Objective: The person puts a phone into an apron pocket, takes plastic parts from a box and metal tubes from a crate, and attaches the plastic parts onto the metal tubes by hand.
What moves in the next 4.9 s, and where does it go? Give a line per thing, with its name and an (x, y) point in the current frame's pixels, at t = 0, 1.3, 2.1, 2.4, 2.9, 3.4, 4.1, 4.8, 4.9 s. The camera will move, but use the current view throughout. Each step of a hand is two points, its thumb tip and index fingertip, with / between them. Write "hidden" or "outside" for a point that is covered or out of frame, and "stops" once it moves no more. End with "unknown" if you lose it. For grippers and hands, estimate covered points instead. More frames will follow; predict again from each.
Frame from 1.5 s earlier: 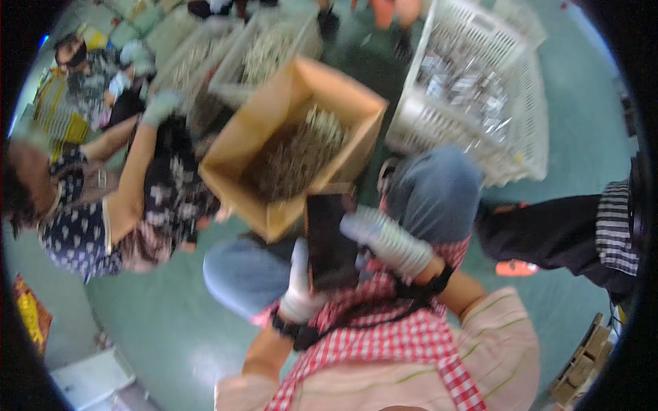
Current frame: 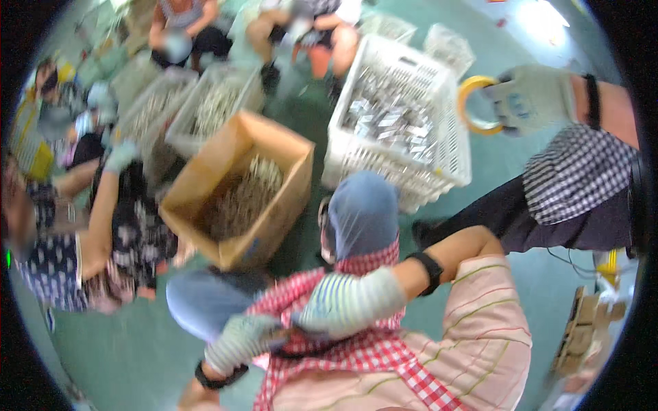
black smartphone: (296, 336) (295, 332) (307, 332) (308, 333) (311, 332) (311, 332) hidden hidden hidden
left hand: (287, 337)/(281, 329) (282, 379)/(284, 338) (276, 366)/(292, 357) (278, 364)/(293, 358) (277, 362)/(293, 356) (277, 366)/(294, 359) (268, 366)/(284, 352) (271, 371)/(269, 351) (271, 370)/(270, 350)
right hand: (316, 330)/(299, 319) (323, 335)/(304, 328) (324, 328)/(314, 318) (330, 326)/(315, 321) (335, 327)/(314, 326) (337, 326)/(314, 324) (318, 303)/(306, 299) (287, 342)/(274, 345) (288, 340)/(275, 343)

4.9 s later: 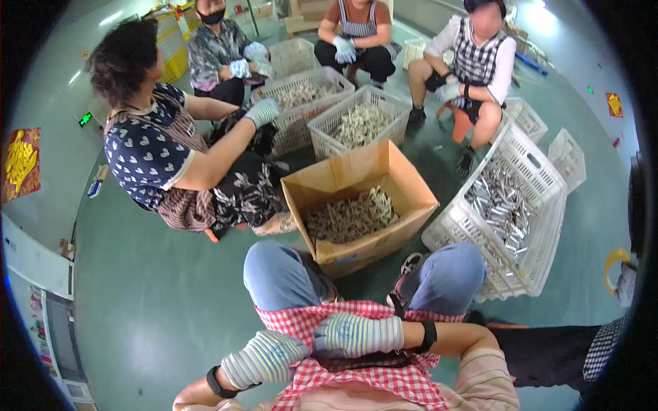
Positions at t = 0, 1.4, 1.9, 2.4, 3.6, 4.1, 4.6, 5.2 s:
left hand: (294, 366)/(305, 350) (374, 234)/(373, 225) (364, 250)/(359, 244) stops
right hand: (328, 351)/(315, 347) (387, 202)/(384, 196) (382, 238)/(381, 231) stops

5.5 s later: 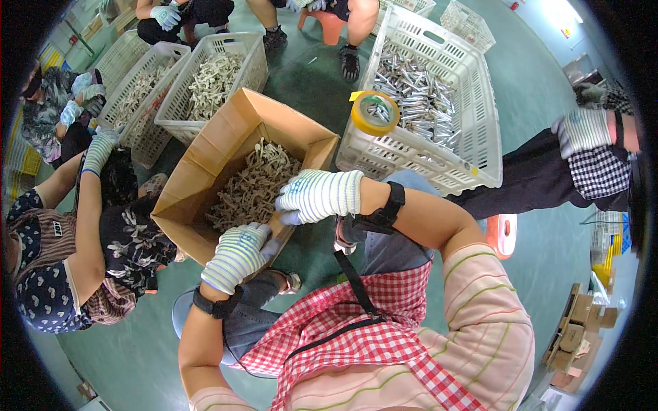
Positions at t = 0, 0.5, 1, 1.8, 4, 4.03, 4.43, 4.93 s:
roll of yellow tape: (375, 113) (375, 113) (375, 113) (375, 112) (387, 74) (387, 74) (342, 109) (331, 116)

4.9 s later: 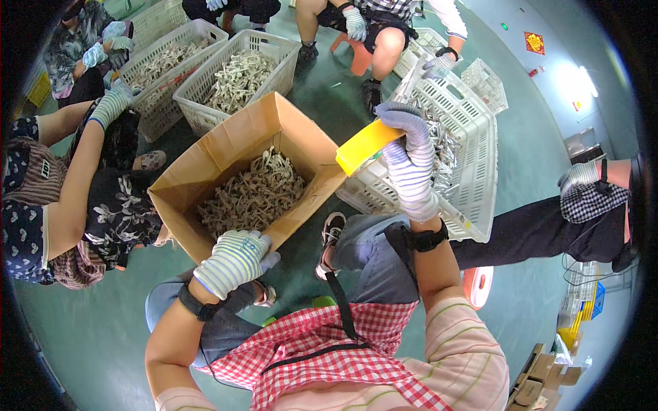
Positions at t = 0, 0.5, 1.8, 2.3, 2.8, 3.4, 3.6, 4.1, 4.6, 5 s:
roll of yellow tape: (370, 146) (355, 151) (366, 143) (367, 142) (388, 124) (387, 140) (386, 137) (393, 137) stops
left hand: (275, 255)/(258, 247) (274, 254)/(261, 245) (273, 253)/(260, 244) (271, 253)/(259, 244) (272, 253)/(260, 244) (271, 253)/(260, 243) (271, 253)/(258, 245) (281, 237)/(266, 204) (277, 247)/(276, 222) (274, 244)/(277, 219)
right hand: (381, 138)/(383, 116) (369, 140)/(362, 121) (374, 129)/(384, 96) (378, 128)/(385, 96) (401, 117)/(402, 110) (397, 130)/(402, 123) (398, 124)/(411, 114) (293, 235)/(287, 224) (290, 253)/(276, 237) (288, 254)/(275, 235)

